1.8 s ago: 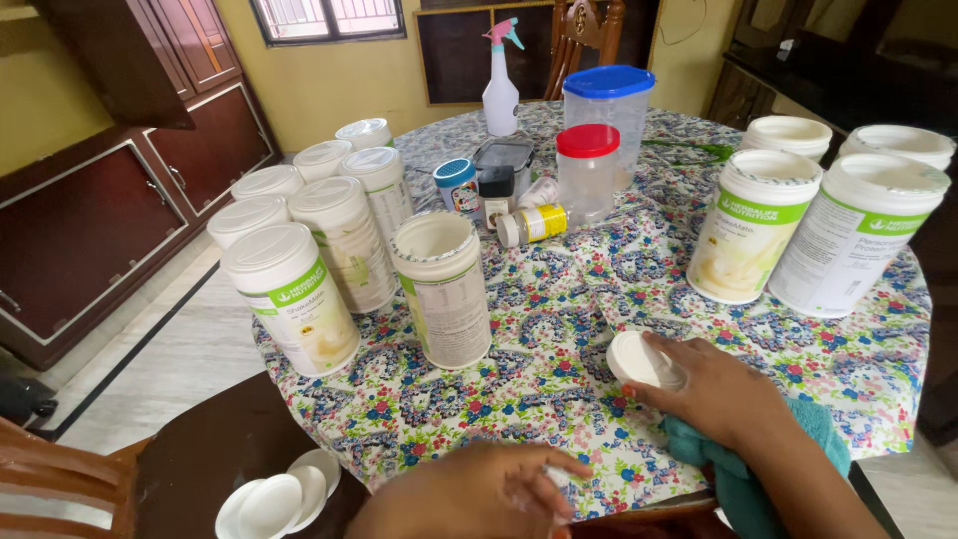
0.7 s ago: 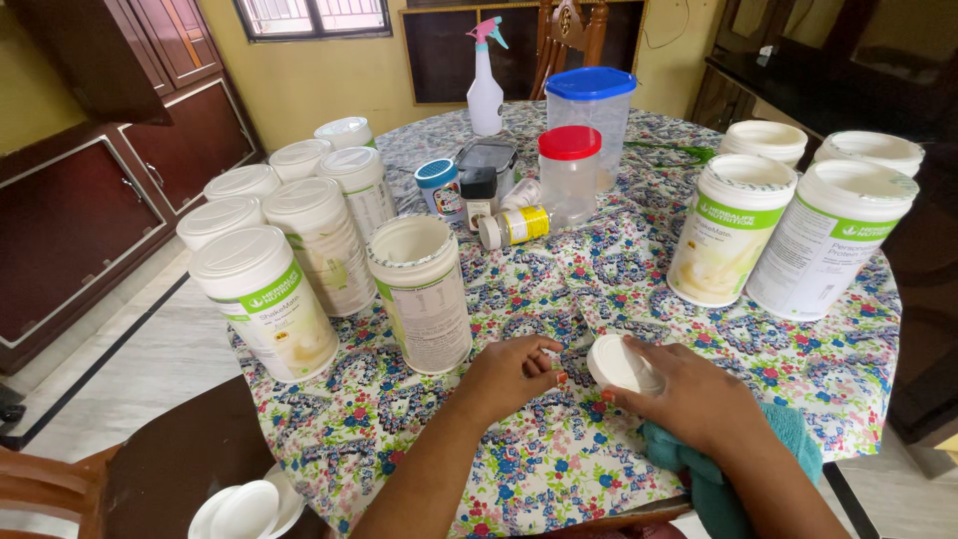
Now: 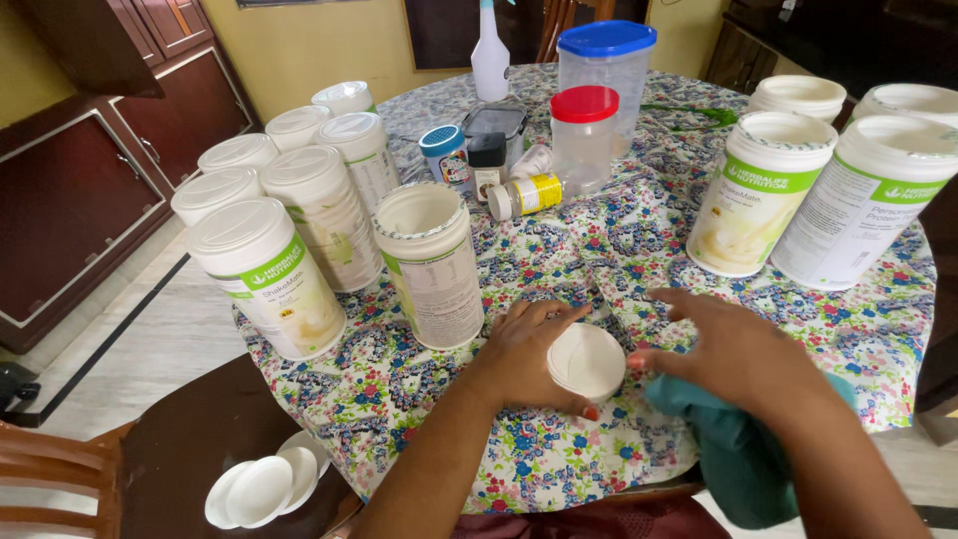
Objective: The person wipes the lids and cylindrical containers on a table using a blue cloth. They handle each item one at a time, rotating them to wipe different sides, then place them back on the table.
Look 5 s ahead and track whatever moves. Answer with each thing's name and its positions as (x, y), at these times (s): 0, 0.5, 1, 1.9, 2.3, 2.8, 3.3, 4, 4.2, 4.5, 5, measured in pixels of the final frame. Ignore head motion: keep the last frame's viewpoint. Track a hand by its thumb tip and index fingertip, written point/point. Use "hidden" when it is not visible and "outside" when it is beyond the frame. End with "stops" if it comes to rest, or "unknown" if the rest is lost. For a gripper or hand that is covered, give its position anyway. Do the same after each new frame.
round white plastic lid: (585, 362) (576, 355) (574, 349) (579, 352) (576, 354) (564, 359) (580, 353) stops
teal blue cloth: (737, 442) (668, 318) (686, 342) (705, 344) (694, 349) (680, 353) (698, 340) (715, 341) (722, 358) (706, 395) (729, 373)
left hand: (587, 421)/(581, 307) (582, 404)/(556, 293) (583, 398)/(559, 318) stops
right hand: (631, 356)/(655, 281) (593, 350)/(582, 309) (577, 351)/(587, 323) (600, 351)/(585, 332) (588, 364)/(570, 351) (581, 380)/(557, 361) (613, 378)/(591, 363) (607, 327)/(600, 322) (624, 355)/(617, 343) (590, 390)/(584, 373) (604, 335)/(610, 333)

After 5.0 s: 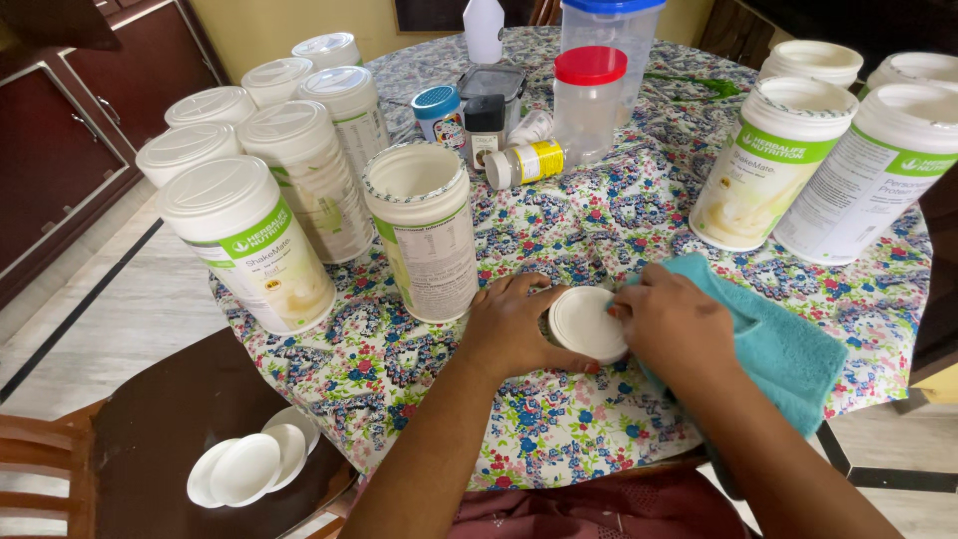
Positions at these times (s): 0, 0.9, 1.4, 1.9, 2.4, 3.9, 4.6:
round white plastic lid: (590, 325) (590, 327) (571, 331) (591, 329) (568, 298) (572, 287) (563, 287)
teal blue cloth: (751, 347) (735, 327) (689, 326) (736, 329) (650, 240) (716, 315) (685, 309)
left hand: (590, 376)/(565, 293) (588, 383)/(568, 291) (582, 381)/(561, 299) (585, 382)/(571, 285) (574, 343)/(562, 257) (574, 339)/(551, 242) (569, 340)/(550, 237)
right hand: (616, 308)/(621, 306) (627, 346)/(611, 334) (572, 324)/(564, 316) (632, 357)/(621, 339) (582, 267)/(589, 244) (610, 284)/(608, 266) (573, 337)/(572, 316)

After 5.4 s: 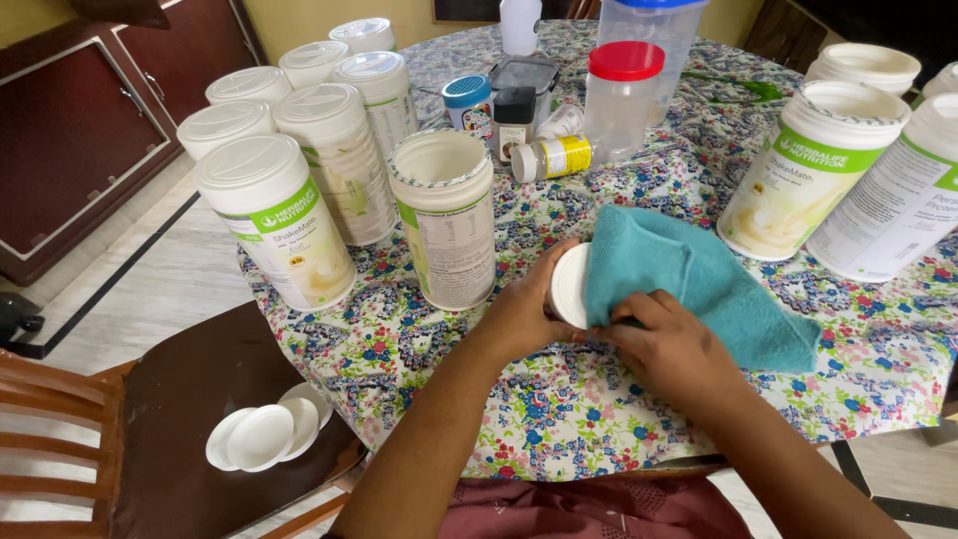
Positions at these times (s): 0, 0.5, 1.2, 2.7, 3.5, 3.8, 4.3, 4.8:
teal blue cloth: (689, 284) (717, 290) (747, 331) (697, 338) (710, 344) (721, 347) (712, 350) (709, 348)
left hand: (586, 341)/(573, 240) (587, 339)/(577, 240) (589, 339)/(570, 240) (572, 314)/(571, 239) (579, 326)/(577, 241) (585, 338)/(577, 242) (568, 320)/(574, 239) (559, 318)/(574, 241)
right hand: (621, 352)/(598, 335) (620, 296)/(611, 275) (633, 323)/(627, 309) (569, 310)/(578, 278) (565, 320)/(575, 275) (602, 288)/(599, 255) (570, 306)/(571, 283) (573, 305)/(563, 283)

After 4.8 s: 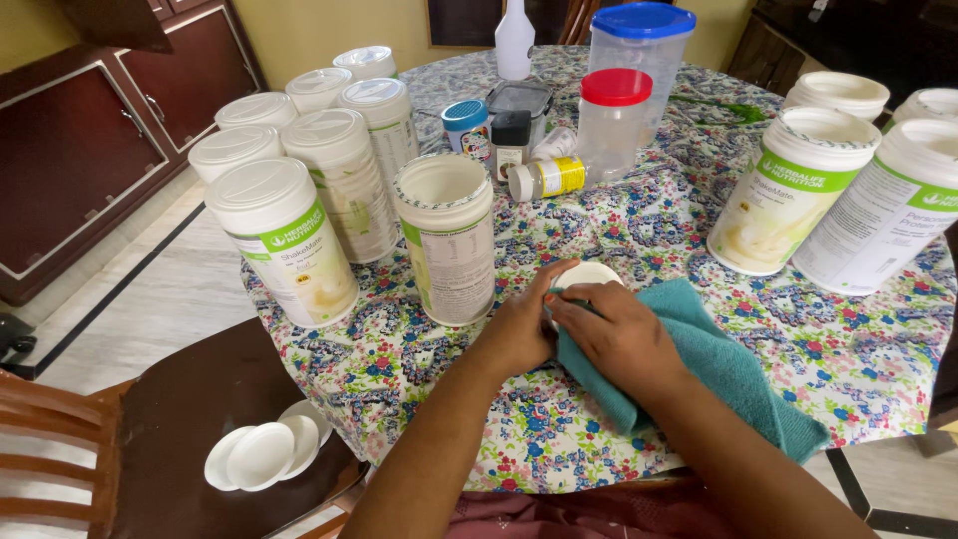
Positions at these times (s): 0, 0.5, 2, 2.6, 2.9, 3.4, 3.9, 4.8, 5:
round white plastic lid: (585, 286) (583, 287) (577, 299) (578, 297) (579, 298) (578, 300) (568, 305) (587, 299) (579, 299)
teal blue cloth: (700, 359) (699, 360) (716, 365) (707, 369) (712, 368) (704, 367) (704, 365) (733, 363) (723, 358)
left hand: (556, 332)/(570, 259) (563, 339)/(570, 260) (581, 350)/(565, 259) (576, 345)/(569, 255) (578, 353)/(569, 255) (566, 339)/(587, 261) (561, 331)/(579, 254) (572, 351)/(570, 252) (573, 348)/(572, 251)
right hand: (570, 319)/(560, 298) (577, 318)/(562, 299) (608, 304)/(608, 283) (602, 330)/(599, 308) (616, 318)/(617, 293) (599, 306)/(597, 290) (582, 306)/(592, 272) (651, 292)/(642, 274) (606, 306)/(593, 274)

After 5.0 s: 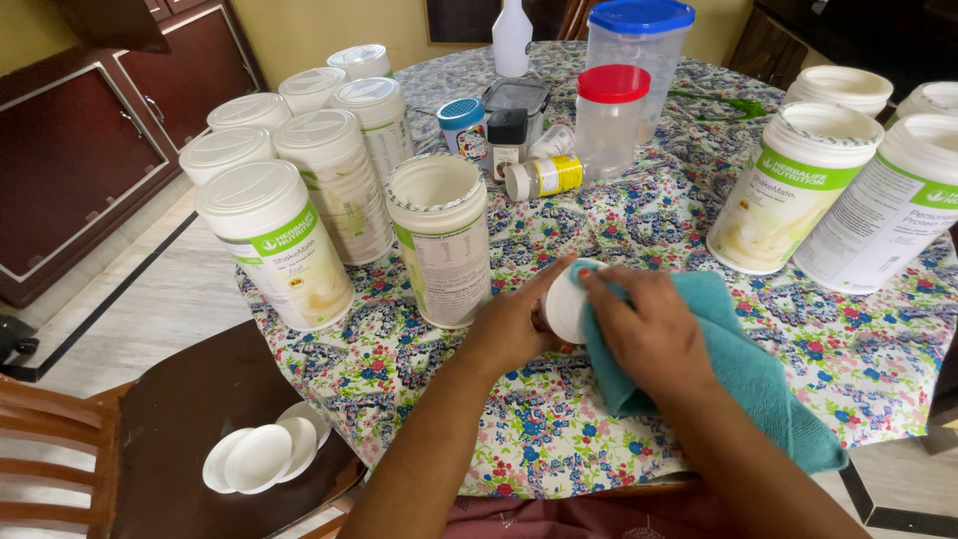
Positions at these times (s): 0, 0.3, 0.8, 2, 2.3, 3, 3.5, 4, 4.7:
left hand: (569, 352)/(567, 253) (568, 354)/(562, 256) (575, 357)/(558, 253) (568, 351)/(560, 254) (564, 346)/(561, 254) (587, 348)/(564, 261) (578, 324)/(562, 292) (576, 321)/(568, 308) (593, 349)/(580, 303)
right hand: (601, 309)/(587, 277) (574, 330)/(551, 295) (618, 314)/(617, 297) (564, 332)/(571, 270) (574, 349)/(541, 326) (624, 320)/(605, 314) (592, 319)/(568, 285) (618, 297)/(611, 257) (610, 305)/(597, 262)

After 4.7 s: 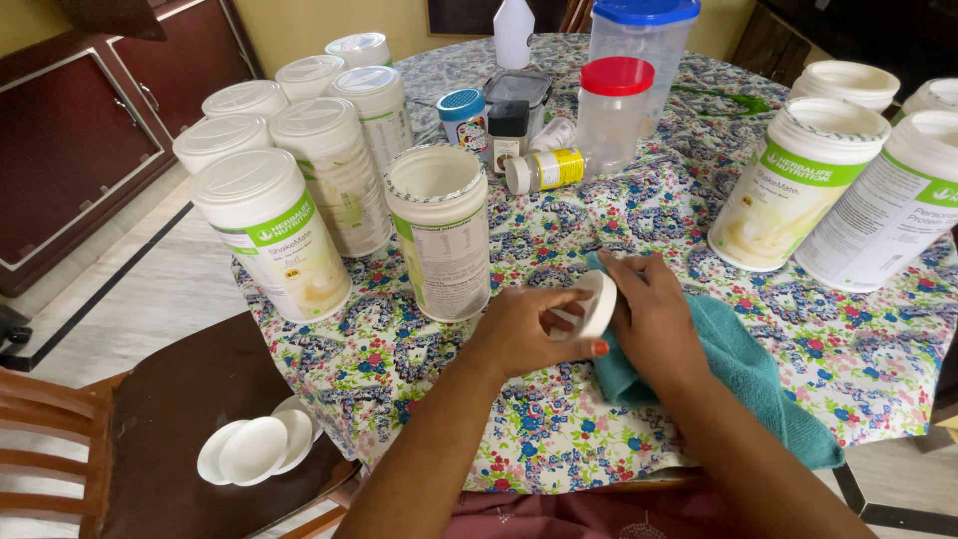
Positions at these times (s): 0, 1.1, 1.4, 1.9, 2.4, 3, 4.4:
round white plastic lid: (591, 307) (575, 270) (568, 281) (557, 293) (558, 305) (571, 299) (565, 296)
left hand: (596, 342)/(584, 295) (564, 303)/(566, 274) (567, 307)/(562, 289) (574, 315)/(577, 283) (582, 329)/(582, 286) (585, 334)/(573, 281) (574, 321)/(577, 290)
right hand: (613, 297)/(602, 254) (584, 320)/(552, 290) (616, 288)/(605, 244) (594, 313)/(567, 277) (602, 313)/(575, 277) (616, 295)/(603, 252) (603, 302)/(586, 262)

